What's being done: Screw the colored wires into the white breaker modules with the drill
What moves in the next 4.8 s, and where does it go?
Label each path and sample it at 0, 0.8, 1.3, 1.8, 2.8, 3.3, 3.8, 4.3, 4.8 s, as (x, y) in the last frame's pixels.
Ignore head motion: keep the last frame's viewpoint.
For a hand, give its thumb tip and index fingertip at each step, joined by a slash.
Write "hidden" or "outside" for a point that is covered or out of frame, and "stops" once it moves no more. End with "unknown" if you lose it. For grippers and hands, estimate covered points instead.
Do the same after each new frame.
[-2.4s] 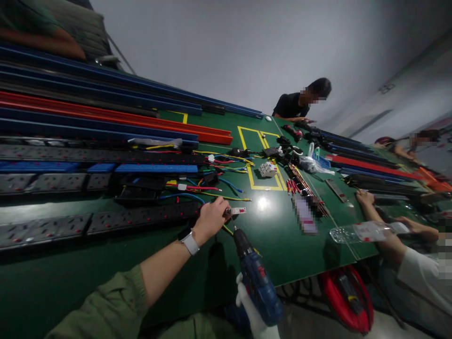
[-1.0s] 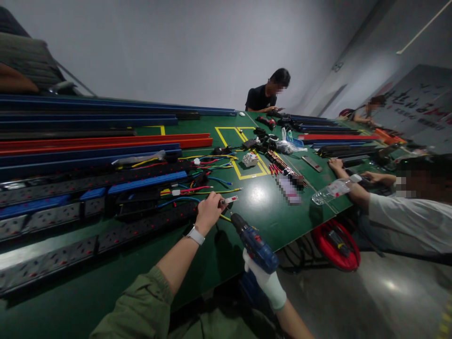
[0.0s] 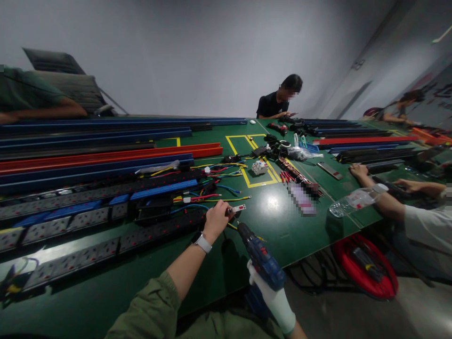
right hand: (251, 268)/(249, 268) (250, 267)/(251, 271) (251, 266)/(251, 269) (250, 270)/(250, 274) (250, 268)/(249, 274) (249, 267)/(248, 272) (250, 266)/(250, 281) (248, 267)/(248, 271) (249, 266)/(248, 270)

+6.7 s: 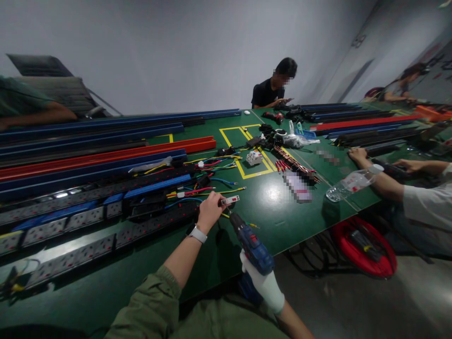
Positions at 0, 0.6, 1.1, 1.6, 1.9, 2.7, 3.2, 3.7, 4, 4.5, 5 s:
right hand: (243, 256)/(244, 255) (242, 254)/(243, 260) (242, 254)/(244, 262) (241, 253)/(243, 261) (243, 255)/(242, 257) (241, 252)/(241, 264) (241, 253)/(244, 269) (245, 253)/(245, 244) (241, 251)/(243, 272) (242, 255)/(242, 259) (243, 255)/(242, 259)

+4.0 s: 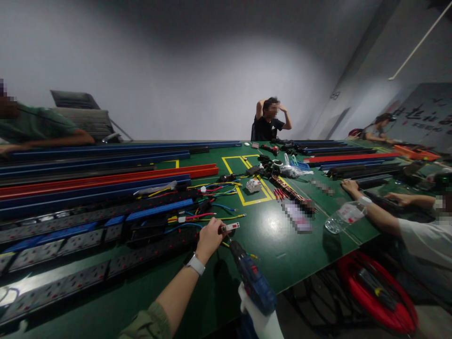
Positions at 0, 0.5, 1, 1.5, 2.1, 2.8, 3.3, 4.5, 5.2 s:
right hand: (242, 284)/(243, 311) (242, 289)/(242, 296) (243, 290)/(242, 295) (242, 288)/(241, 294) (243, 290)/(241, 296) (242, 289)/(244, 303) (242, 289)/(243, 300) (241, 288)/(243, 303) (241, 289)/(244, 306)

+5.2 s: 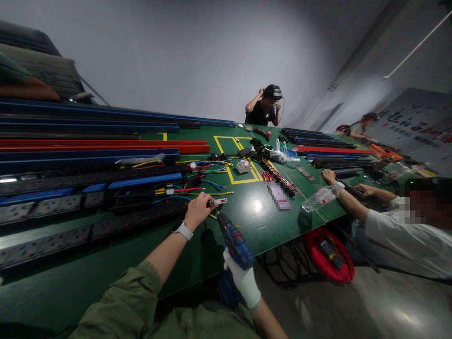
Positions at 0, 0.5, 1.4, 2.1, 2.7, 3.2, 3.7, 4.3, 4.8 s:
blue cordless drill: (235, 247) (236, 246) (235, 247) (235, 247) (279, 259) (256, 172) (251, 168) (247, 164) (247, 164)
right hand: (226, 250)/(227, 263) (226, 250)/(226, 262) (226, 250)/(226, 259) (226, 252)/(227, 262) (266, 259)/(263, 254) (251, 175)/(251, 174) unknown

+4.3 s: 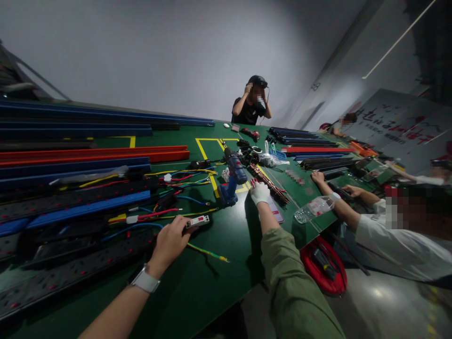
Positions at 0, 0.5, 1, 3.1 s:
short red wire: hidden (258, 187) (212, 214) hidden
right hand: (254, 185)/(254, 184) (258, 192)/(257, 190) (222, 220)/(214, 211) unknown

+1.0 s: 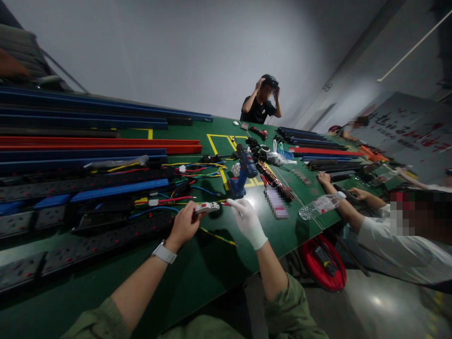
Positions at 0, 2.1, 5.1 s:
blue cordless drill: (244, 169) (244, 169) (279, 241)
short red wire: (225, 202) hidden (227, 212)

